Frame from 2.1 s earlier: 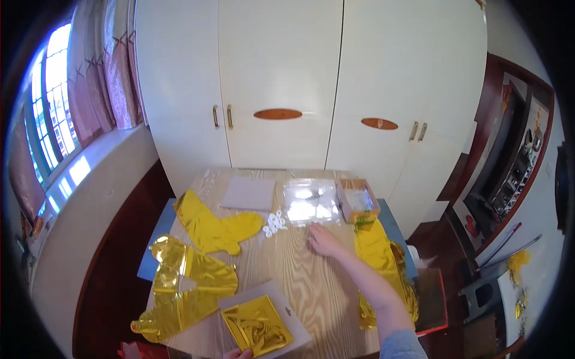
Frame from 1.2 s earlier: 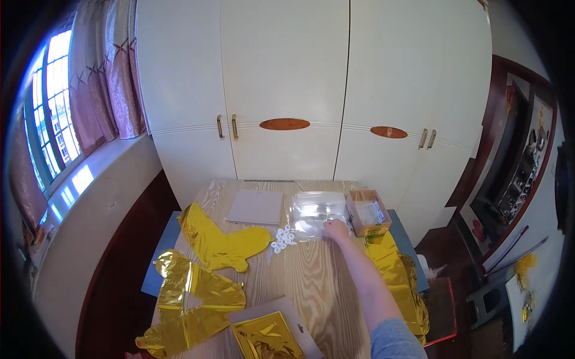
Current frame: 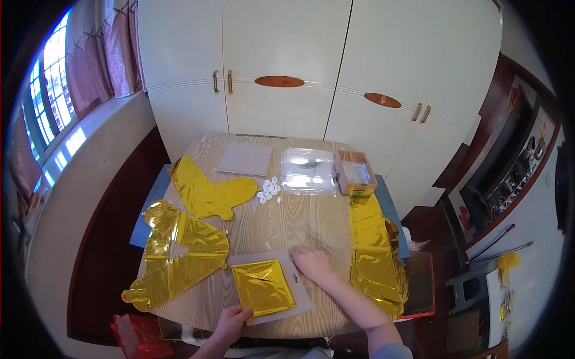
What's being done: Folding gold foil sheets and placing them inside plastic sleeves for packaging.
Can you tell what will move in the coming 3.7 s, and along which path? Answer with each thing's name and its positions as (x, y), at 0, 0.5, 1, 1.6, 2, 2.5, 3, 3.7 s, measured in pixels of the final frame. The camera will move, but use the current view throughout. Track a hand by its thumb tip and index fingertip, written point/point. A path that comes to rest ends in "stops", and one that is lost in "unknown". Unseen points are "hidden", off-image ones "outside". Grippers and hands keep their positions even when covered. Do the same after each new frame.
clear plastic sleeve with printed warning: (316, 244) (317, 249) (321, 252) (324, 255) (319, 255) (310, 254) (300, 256) (301, 268)
clear plastic sleeve with printed warning: (318, 241) (319, 245) (321, 247) (325, 251) (322, 249) stops
left hand: (250, 308)/(255, 310) (249, 302)/(255, 304) (253, 303)/(257, 306) (255, 304)/(258, 306) (265, 307)/(271, 308) (266, 306)/(270, 305) (270, 315)/(275, 318) (262, 316)/(263, 310)
right hand: (293, 257)/(297, 256) (293, 266)/(289, 260) (299, 270)/(300, 267) (306, 278)/(306, 270) (300, 276)/(303, 271) (299, 272)/(302, 269) (295, 280)/(297, 275) (287, 291)/(291, 287)

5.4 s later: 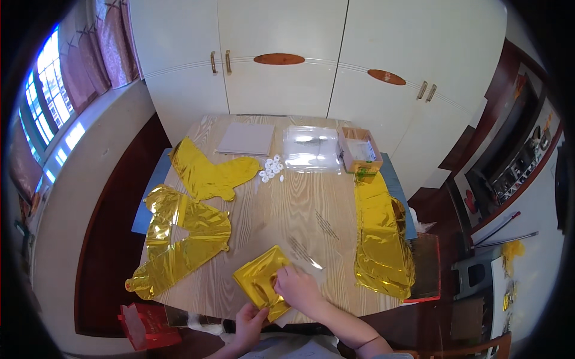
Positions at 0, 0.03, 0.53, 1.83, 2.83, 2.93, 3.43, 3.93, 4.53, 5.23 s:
folded gold foil on backing card: (263, 281) (261, 284) (254, 311) (263, 292) (258, 289) (260, 288) (279, 292) (279, 291) (277, 289) (276, 282)
clear plastic sleeve with printed warning: (292, 258) (290, 261) (267, 291) (265, 287) (258, 284) (260, 284) (279, 288) (279, 287) (276, 285) (275, 278)
left hand: (266, 309)/(265, 303) (264, 313)/(263, 306) (254, 338)/(257, 333) (258, 332)/(263, 322) (257, 328)/(264, 318) (257, 332)/(265, 320) (272, 326)/(279, 329) (273, 325)/(278, 329) (270, 323)/(276, 328) (260, 318)/(266, 304)
right hand: (280, 282)/(283, 278) (279, 283)/(281, 279) (270, 311)/(270, 309) (268, 325)/(259, 309) (270, 317)/(267, 299) (271, 319)/(270, 299) (287, 325)/(290, 305) (281, 324)/(281, 305) (282, 319)/(284, 303) (285, 314)/(285, 300)

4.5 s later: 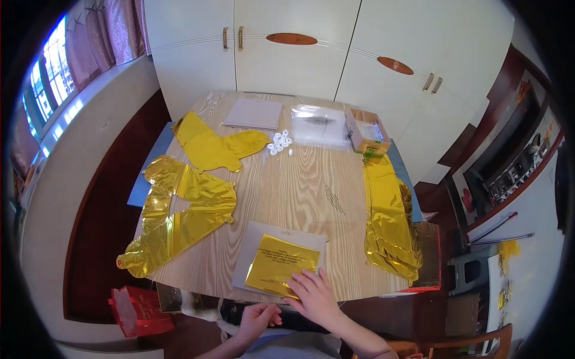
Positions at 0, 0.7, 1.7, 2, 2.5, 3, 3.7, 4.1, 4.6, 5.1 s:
folded gold foil on backing card: (283, 266) (282, 258) (313, 227) (312, 228) (314, 230) (314, 241) (301, 240) (299, 246) (302, 246) (303, 252)
clear plastic sleeve with printed warning: (283, 262) (282, 254) (310, 224) (309, 225) (312, 227) (313, 235) (301, 237) (298, 242) (300, 243) (301, 248)
left hand: (274, 305)/(280, 311) (265, 298)/(271, 283) (289, 154)/(286, 156) (285, 151)/(282, 153) (305, 162)/(305, 157) (297, 251)/(306, 247) (300, 299)/(303, 261) (252, 199)/(247, 201) (254, 171)/(249, 169) (251, 289)/(249, 284)
right hand: (288, 300)/(291, 282) (292, 294)/(293, 278) (340, 239)/(336, 232) (337, 248)/(332, 239) (335, 250)/(335, 239) (323, 260)/(323, 245) (315, 275)/(312, 266) (303, 293)/(302, 280) (286, 296)/(285, 269) (298, 268)/(300, 238)

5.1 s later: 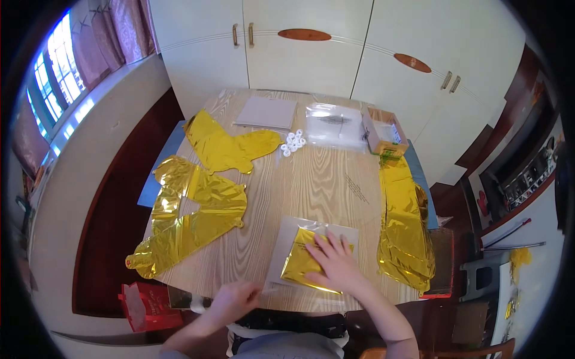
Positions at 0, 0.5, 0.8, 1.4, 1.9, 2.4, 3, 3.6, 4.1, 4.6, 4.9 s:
thin clear straw: (269, 290) (267, 294) (267, 287) (274, 277) (273, 270) hidden hidden hidden hidden hidden hidden
left hand: (258, 295)/(257, 291) (260, 306)/(257, 304) (262, 301)/(259, 300) (271, 290)/(271, 288) (267, 290)/(263, 289) (272, 291)/(273, 283) (276, 289)/(279, 282) (277, 289)/(281, 281) (280, 282)/(279, 273) (278, 277)/(281, 270) (279, 277)/(282, 270)
right hand: (307, 275)/(310, 244) (306, 277)/(314, 245) (305, 279)/(314, 245) (303, 279)/(313, 245) (300, 281)/(310, 245) (301, 282)/(309, 246) (301, 286)/(298, 252) (308, 288)/(300, 256) (308, 286)/(302, 256) (268, 301)/(270, 294) (269, 296)/(270, 291)

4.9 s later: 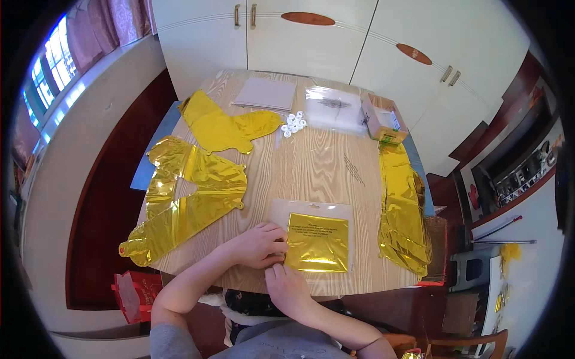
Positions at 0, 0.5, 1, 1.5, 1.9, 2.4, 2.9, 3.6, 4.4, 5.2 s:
folded gold foil on backing card: (316, 241) (314, 250) (312, 258) (313, 258) (311, 262) (312, 262) (312, 261) (312, 259) (308, 252) (320, 256)
clear plastic sleeve with printed warning: (313, 238) (310, 247) (307, 254) (308, 254) (306, 258) (307, 259) (307, 258) (307, 255) (305, 247) (317, 254)
left hand: (280, 261)/(283, 252) (278, 278)/(282, 270) (273, 278)/(279, 271) (269, 301)/(274, 285) (265, 298)/(270, 288) (267, 289)/(266, 288) (266, 280)/(260, 283) (295, 304)/(293, 281) (276, 233)/(276, 217) (288, 262)/(283, 241)
right hand: (270, 281)/(272, 275) (287, 303)/(287, 299) (393, 286)/(387, 286) (350, 305)/(355, 281) (346, 302)/(349, 286) (344, 290)/(349, 288) (344, 286)/(347, 279) (334, 302)/(328, 286) (355, 257)/(351, 246) (336, 268)/(339, 259)

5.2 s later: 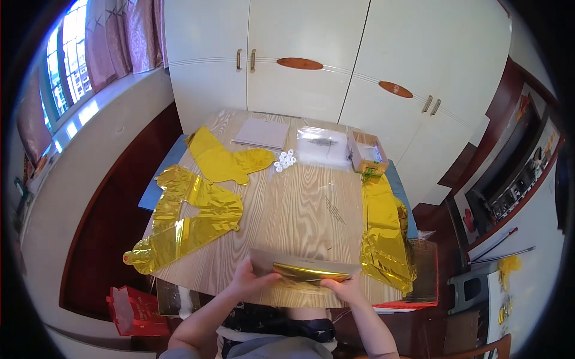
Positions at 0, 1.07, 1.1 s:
folded gold foil on backing card: (305, 272) (304, 281) (308, 283)
right hand: (320, 281)/(322, 274) (339, 278)/(339, 271) (343, 281)/(345, 272)

